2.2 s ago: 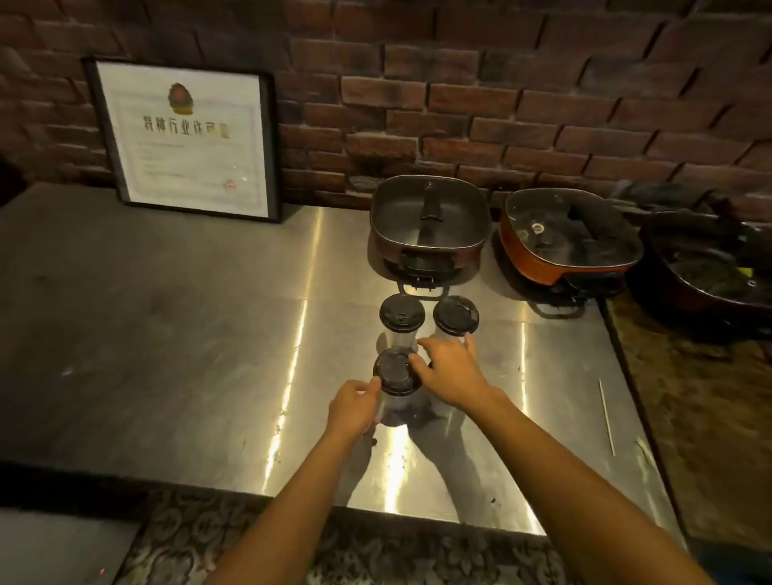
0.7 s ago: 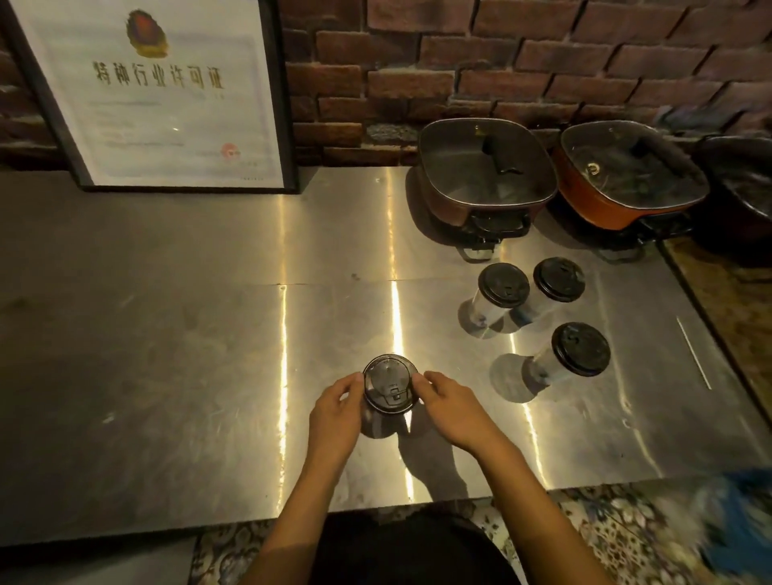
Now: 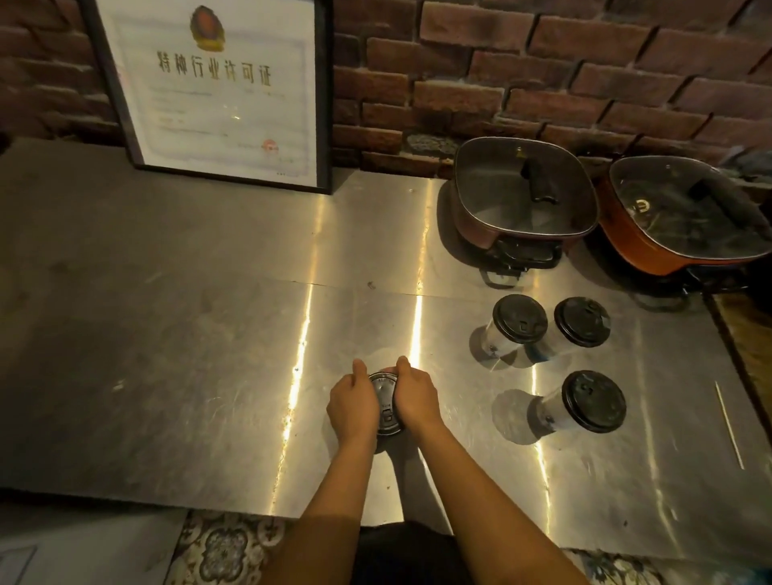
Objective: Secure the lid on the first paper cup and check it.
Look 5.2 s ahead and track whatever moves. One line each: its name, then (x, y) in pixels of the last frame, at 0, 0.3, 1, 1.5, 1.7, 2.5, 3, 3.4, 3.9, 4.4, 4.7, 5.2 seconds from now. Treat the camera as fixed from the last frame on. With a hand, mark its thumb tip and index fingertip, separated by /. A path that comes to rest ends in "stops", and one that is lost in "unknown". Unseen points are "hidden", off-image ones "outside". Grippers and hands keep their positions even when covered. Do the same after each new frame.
white paper cup with black lid: (386, 404) (386, 406) (395, 415) (392, 414) (387, 411) (374, 412) (411, 395) (428, 417) (428, 414) (429, 419) stops
left hand: (351, 362)/(370, 379) (352, 366)/(368, 382) (370, 342)/(370, 355) (357, 357)/(373, 379) (356, 344)/(371, 358) (336, 376)/(345, 376) (358, 393)/(353, 388) (386, 393)/(386, 396) (390, 401)/(389, 389) (388, 402)/(388, 394) (387, 409)/(385, 396) (381, 404)/(382, 399)
right hand: (405, 360)/(378, 378) (404, 363)/(380, 382) (417, 350)/(404, 357) (411, 355)/(391, 376) (420, 360)/(403, 372) (354, 424)/(359, 396) (439, 357)/(435, 359) (464, 377)/(453, 386) (463, 380)/(451, 383) (463, 386)/(453, 385) (464, 390)/(455, 386) (462, 392)/(447, 390)

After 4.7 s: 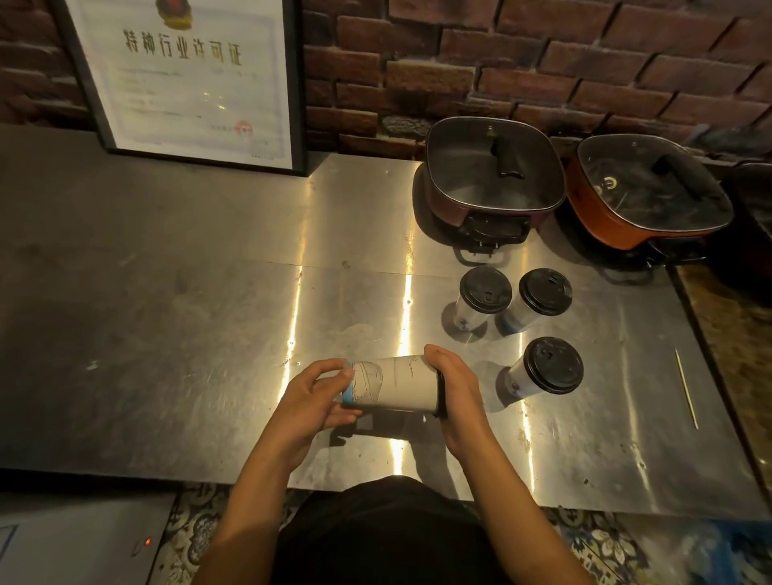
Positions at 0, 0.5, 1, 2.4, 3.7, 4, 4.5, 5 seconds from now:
white paper cup with black lid: (393, 384) (390, 386) (393, 387) (391, 384) (412, 361) (377, 364) (280, 345) (230, 341)
left hand: (352, 373)/(352, 362) (346, 368)/(349, 365) (350, 379)/(349, 365) (350, 376)/(352, 359) (379, 335)/(368, 301) (342, 349)/(348, 333) (248, 346)/(256, 339) (196, 340)/(210, 339)
right hand: (425, 352)/(419, 351) (423, 354)/(412, 356) (424, 353)/(415, 353) (425, 351)/(417, 348) (454, 346)/(420, 348) (405, 334)/(392, 335) (298, 341)/(285, 330) (238, 330)/(239, 325)

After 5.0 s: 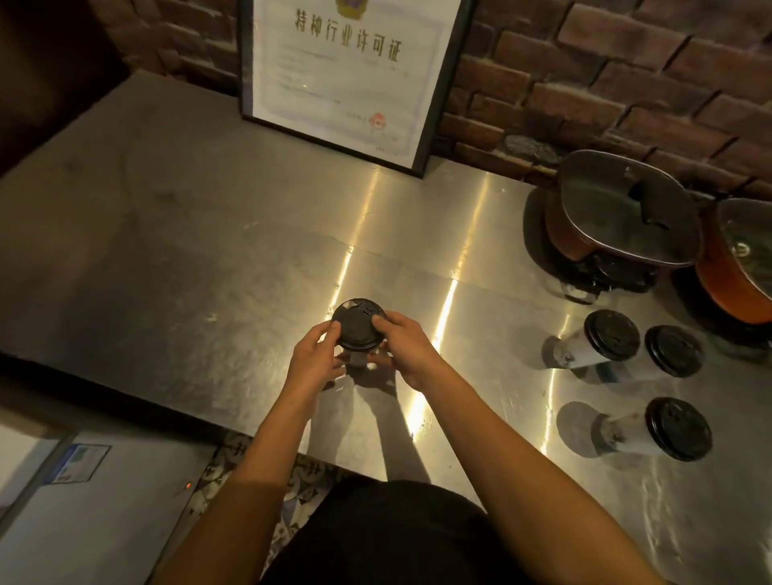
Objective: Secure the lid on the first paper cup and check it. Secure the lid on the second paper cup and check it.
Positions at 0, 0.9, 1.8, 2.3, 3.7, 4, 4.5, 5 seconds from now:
white paper cup with black lid: (661, 431) (661, 431) (596, 423) (511, 415) (501, 420) stops
left hand: (338, 322)/(343, 322) (366, 309)/(369, 296) (611, 412)/(601, 395) (504, 403)/(509, 389) (525, 374)/(515, 379) (557, 364)/(516, 368) (495, 374)/(495, 383) (518, 355)/(521, 360)
right hand: (374, 320)/(368, 314) (474, 330)/(470, 313) (656, 426)/(632, 430) (555, 418)/(547, 421) (547, 391)/(520, 404) (560, 401)/(537, 404) (523, 375)/(504, 396) (540, 382)/(536, 369)

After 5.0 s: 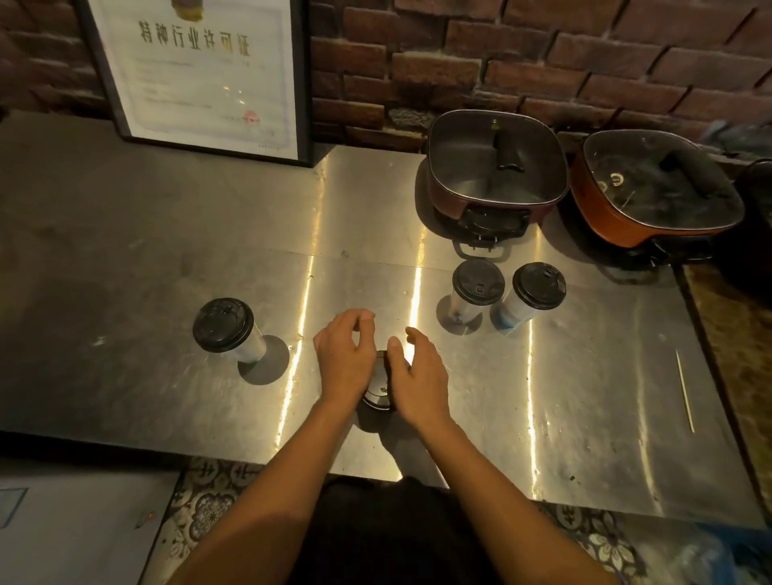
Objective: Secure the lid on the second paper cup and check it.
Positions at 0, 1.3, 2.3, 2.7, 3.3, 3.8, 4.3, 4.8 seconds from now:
white paper cup with black lid: (378, 382) (418, 365) (412, 366) (416, 363) (414, 361) (412, 359) (417, 359) (419, 361)
left hand: (367, 316)/(376, 321) (374, 346)/(378, 351) (376, 343)/(377, 343) (378, 346)/(380, 335) (375, 346)/(379, 335) (369, 346)/(374, 337) (373, 347)/(376, 337) (384, 358)/(377, 333)
right hand: (394, 338)/(403, 328) (451, 327)/(439, 341) (445, 333)/(435, 346) (448, 329)/(440, 339) (445, 328)/(440, 335) (444, 327)/(437, 330) (446, 327)/(439, 328) (452, 330)/(442, 336)

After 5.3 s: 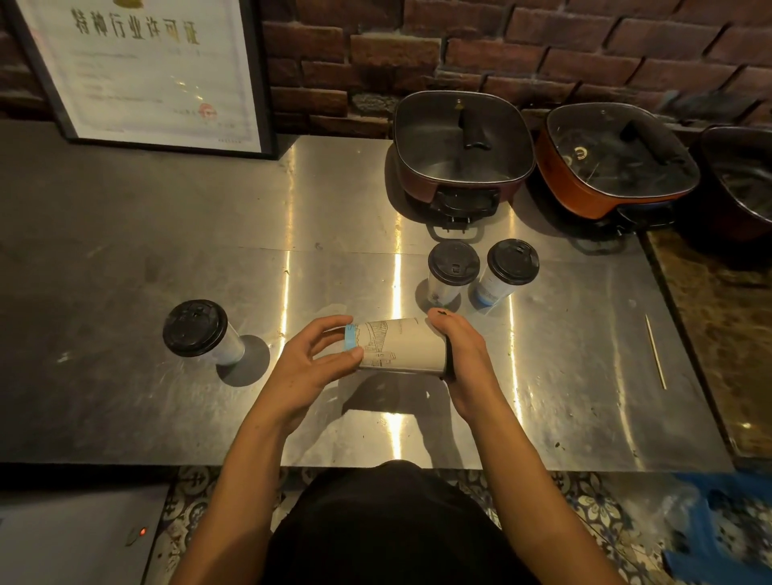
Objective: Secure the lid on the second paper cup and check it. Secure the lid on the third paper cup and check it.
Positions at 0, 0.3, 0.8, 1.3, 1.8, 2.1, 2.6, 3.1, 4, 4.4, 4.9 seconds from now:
white paper cup with black lid: (399, 345) (401, 344) (427, 332) (398, 333) (321, 337) (281, 330) stops
white paper cup with black lid: (451, 270) (451, 270) (451, 270) (451, 270) (451, 270) (451, 270) (451, 270) (451, 270) (447, 270) (442, 300) (455, 366)
left hand: (365, 350)/(353, 322) (369, 356)/(357, 318) (456, 345)/(425, 275) (400, 332)/(370, 280) (292, 351)/(293, 329) (250, 331)/(265, 324) (247, 334)/(258, 327) (242, 336)/(251, 332) (435, 246)/(425, 258) (428, 292)/(422, 290) (444, 364)/(445, 358)
right hand: (427, 311)/(422, 313) (432, 310)/(426, 308) (432, 322)/(398, 315) (426, 319)/(401, 318) (332, 307)/(335, 298) (308, 319)/(303, 303) (297, 324)/(293, 307) (302, 319)/(308, 309) (456, 256)/(461, 234) (477, 282)/(472, 264) (488, 346)/(481, 330)

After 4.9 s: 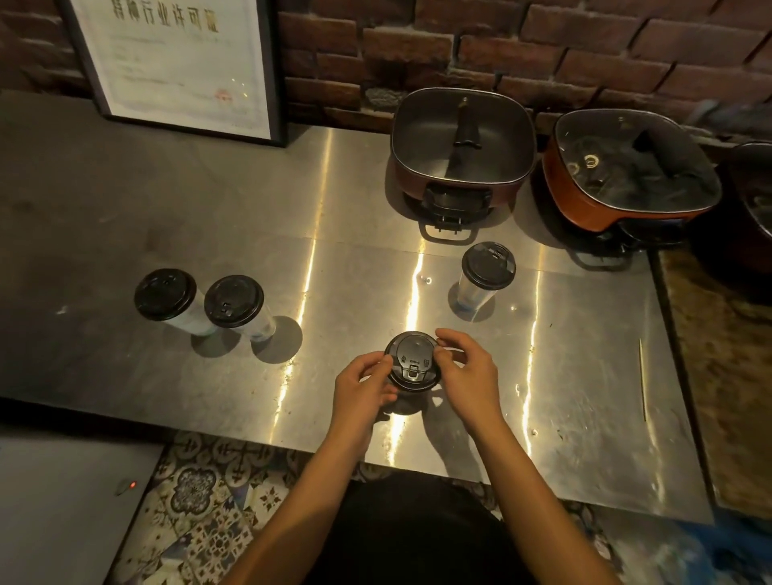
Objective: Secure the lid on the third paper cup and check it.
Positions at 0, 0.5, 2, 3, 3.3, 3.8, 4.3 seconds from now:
white paper cup with black lid: (413, 364) (411, 368) (416, 379) (412, 372) (412, 370) (395, 371) (423, 358)
left hand: (390, 358)/(392, 353) (383, 353)/(389, 350) (456, 334)/(427, 328) (390, 307)/(410, 321) (397, 307)/(411, 311) (356, 326)/(381, 328) (375, 351)/(375, 348)
right hand: (441, 347)/(438, 330) (442, 343)/(441, 327) (448, 360)/(434, 359) (439, 336)/(432, 333) (426, 338)/(433, 319) (378, 371)/(383, 347) (451, 326)/(448, 330)

